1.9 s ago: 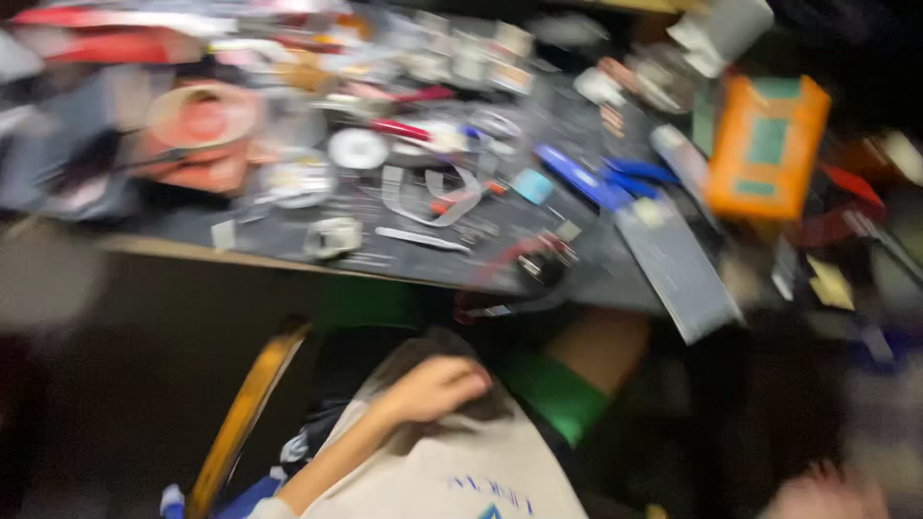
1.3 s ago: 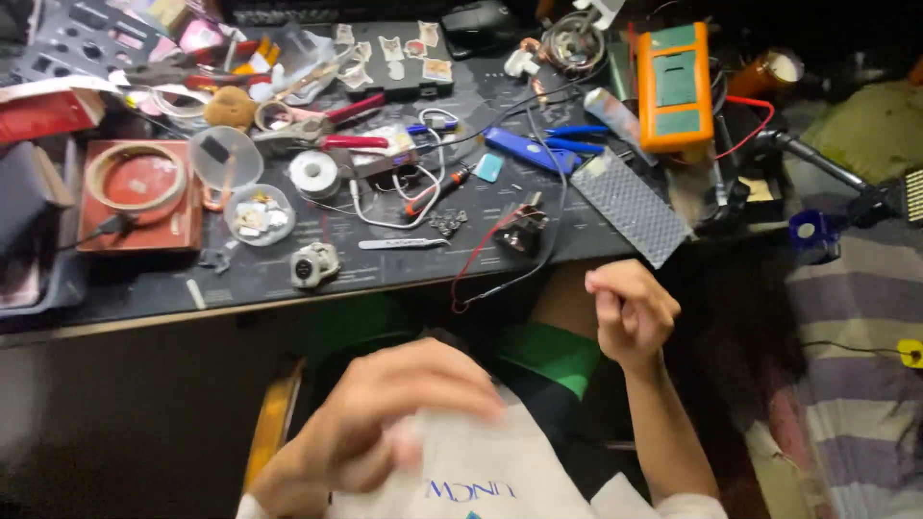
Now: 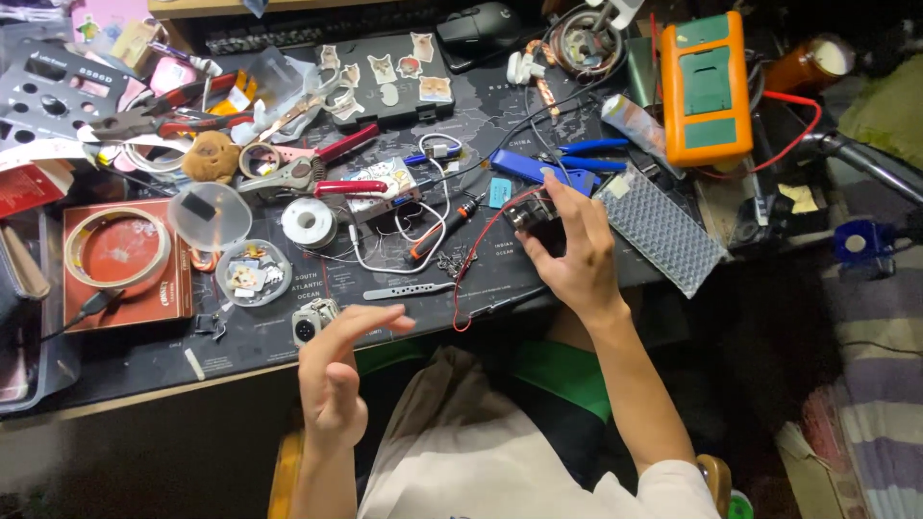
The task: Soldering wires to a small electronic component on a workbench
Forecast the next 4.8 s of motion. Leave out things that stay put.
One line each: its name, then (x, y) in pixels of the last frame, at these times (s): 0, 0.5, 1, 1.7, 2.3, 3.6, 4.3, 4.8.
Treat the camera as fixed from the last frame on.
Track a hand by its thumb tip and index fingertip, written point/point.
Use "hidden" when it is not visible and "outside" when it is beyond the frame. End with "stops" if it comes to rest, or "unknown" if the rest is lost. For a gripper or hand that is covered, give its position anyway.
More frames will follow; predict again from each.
red wire pair: (470, 257) (466, 253) (464, 256) (464, 256) (464, 256) (454, 232) (455, 226) (468, 229)
dark USB cable: (552, 161) (552, 161) (552, 161) (552, 161) (552, 161) (556, 197) (555, 194) (595, 206)
left hand: (335, 374)/(400, 316) (378, 353)/(420, 323) (401, 348)/(426, 322) (409, 343)/(425, 323) (416, 335)/(428, 322) (470, 293)/(474, 285) (475, 293)/(480, 280) (457, 317)/(480, 306)
right hand: (521, 230)/(548, 184) (520, 229)/(547, 181) (522, 227)/(547, 178) (521, 227)/(548, 181) (520, 228)/(547, 180) (487, 294)/(483, 290) (492, 289)/(491, 304) (544, 282)/(547, 271)

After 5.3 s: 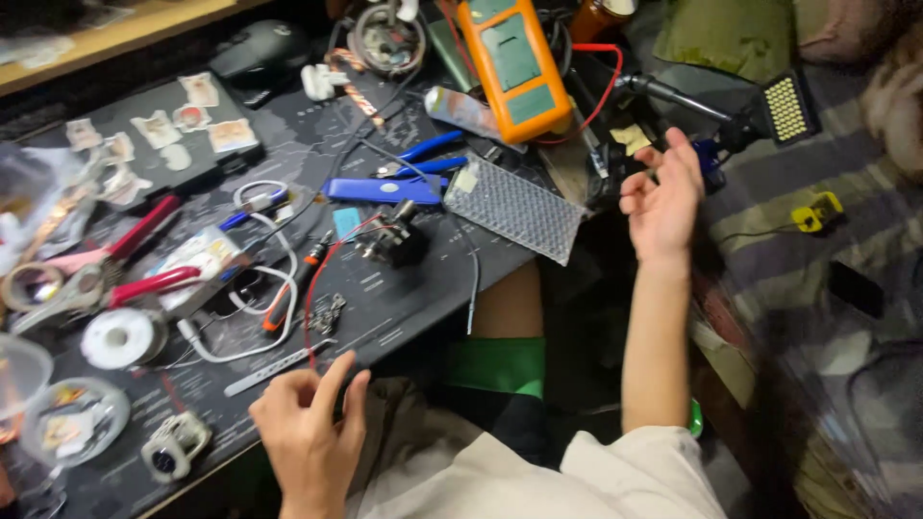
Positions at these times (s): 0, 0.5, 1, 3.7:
LED panel lamp: (785, 110) (785, 110) (781, 115) (619, 161)
left hand: (360, 375)/(346, 355) (349, 358)/(343, 349) (327, 370)/(320, 358) unknown
right hand: (668, 156)/(669, 132) (669, 146)/(666, 139) (853, 88)/(806, 69) (798, 230)/(794, 220)

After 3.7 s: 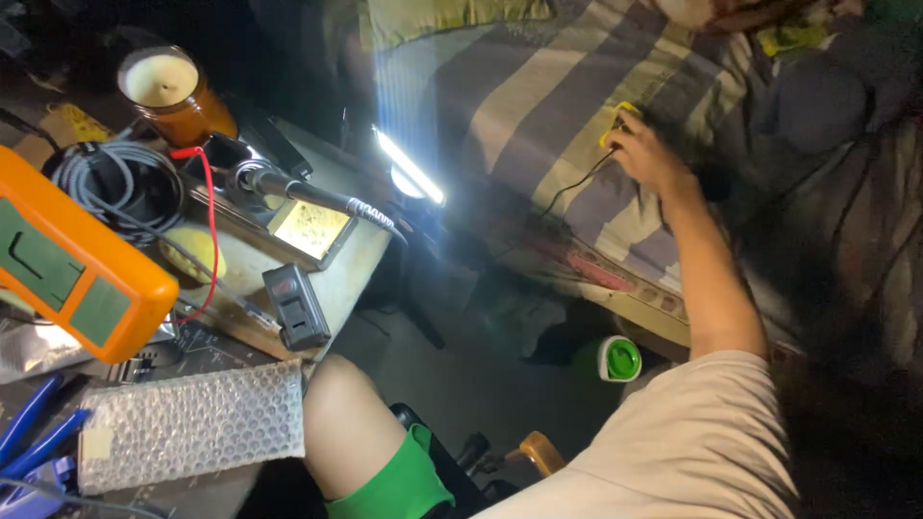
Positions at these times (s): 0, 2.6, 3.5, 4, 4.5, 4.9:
black soldering iron: (310, 193) hidden outside outside outside outside
right hand: (612, 152)/(604, 143) (408, 274)/(397, 275) outside outside outside outside

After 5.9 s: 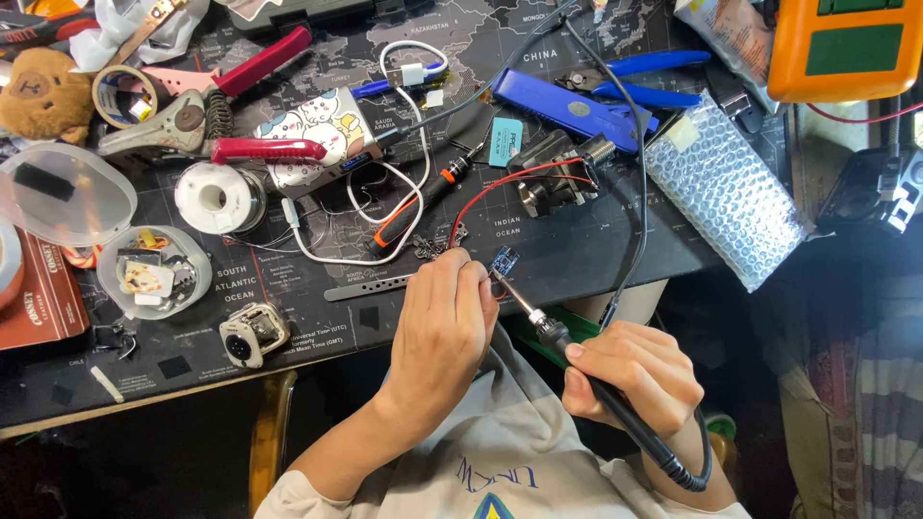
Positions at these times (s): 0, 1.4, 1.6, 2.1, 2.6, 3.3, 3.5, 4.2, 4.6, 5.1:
black soldering iron: (580, 363) (605, 344) (605, 345) (595, 353) (583, 360) (742, 334) (784, 322) outside outside outside
red wire pair: (461, 213) (459, 215) (459, 216) (447, 213) (438, 219) (437, 226) (433, 232) (453, 220) (455, 224) (470, 223)
perforated metal tweezers: (378, 285) (378, 285) (378, 285) (362, 288) (346, 299) stops
left hand: (474, 279)/(477, 281) (479, 278)/(475, 279) (478, 278)/(474, 279) (458, 281)/(459, 277) (443, 285)/(445, 279) (412, 305)/(422, 305) (400, 309)/(411, 313) (417, 314)/(426, 301) (406, 309)/(395, 296) (406, 309)/(394, 277)
right hand: (568, 367)/(575, 357) (595, 353)/(602, 342) (591, 353)/(600, 343) (582, 354)/(583, 343) (570, 366)/(573, 343) (773, 362)/(766, 332) (811, 345)/(806, 317) outside outside outside

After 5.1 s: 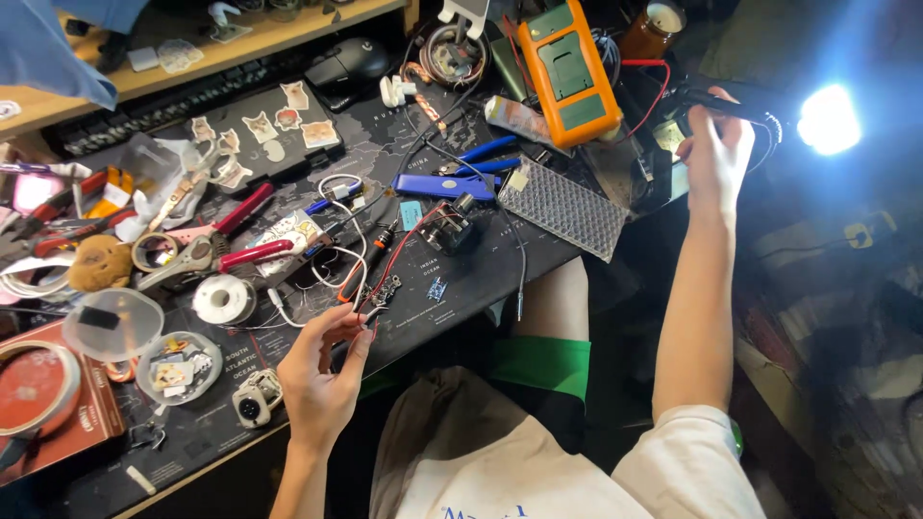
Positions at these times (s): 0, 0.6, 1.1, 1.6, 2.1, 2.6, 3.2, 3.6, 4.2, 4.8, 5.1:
red wire pair: (392, 259) (387, 276) (380, 266) (358, 280) (347, 279) (354, 292) (386, 273) (427, 281) (456, 272) (460, 270) (463, 275)
opened smartwatch: (257, 398) (257, 398) (257, 398) (263, 391) (260, 390) (260, 389) (268, 390) (308, 384) (401, 331) stops
left hand: (365, 333)/(349, 309) (366, 336)/(360, 316) (313, 379)/(288, 366) (260, 406)/(226, 391) (221, 417)/(209, 402) (215, 414)/(222, 380) (289, 396)/(244, 364) (329, 389)/(281, 359) (416, 331)/(386, 303) (408, 314)/(383, 303) (409, 313)/(384, 304)
right hand: (697, 112)/(691, 114) (475, 313)/(468, 294) (356, 324)/(338, 327) (339, 327)/(340, 323) (332, 326)/(334, 319) (339, 332)/(339, 325) (373, 317)/(364, 319) (457, 294)/(455, 297) (459, 303)/(449, 305) (440, 307)/(438, 303) (442, 313)/(442, 308)

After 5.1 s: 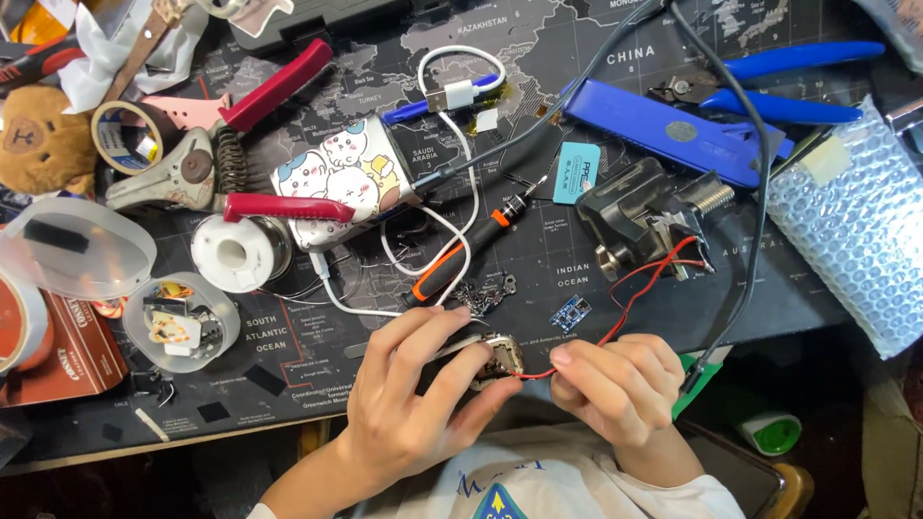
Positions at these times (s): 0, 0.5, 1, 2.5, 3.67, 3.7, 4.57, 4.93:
red wire pair: (620, 320) (619, 322) (618, 328) (620, 334) (637, 338) (635, 336) (637, 357) (614, 356)
opened smartwatch: (496, 359) (493, 359) (494, 358) (491, 399) (503, 402) (502, 399) (502, 385) (502, 387)
left hand: (518, 375)/(484, 346) (512, 370)/(484, 349) (508, 379)/(484, 355) (472, 396)/(479, 373) (492, 352)/(488, 337) (491, 351)/(483, 337) (496, 348)/(485, 345) (483, 349)/(480, 347)
right hand: (565, 368)/(567, 360) (567, 369)/(568, 359) (571, 367)/(570, 362) (552, 351)/(536, 338) (533, 366)/(539, 360) (532, 366)/(538, 358) (667, 482)/(651, 444) outside

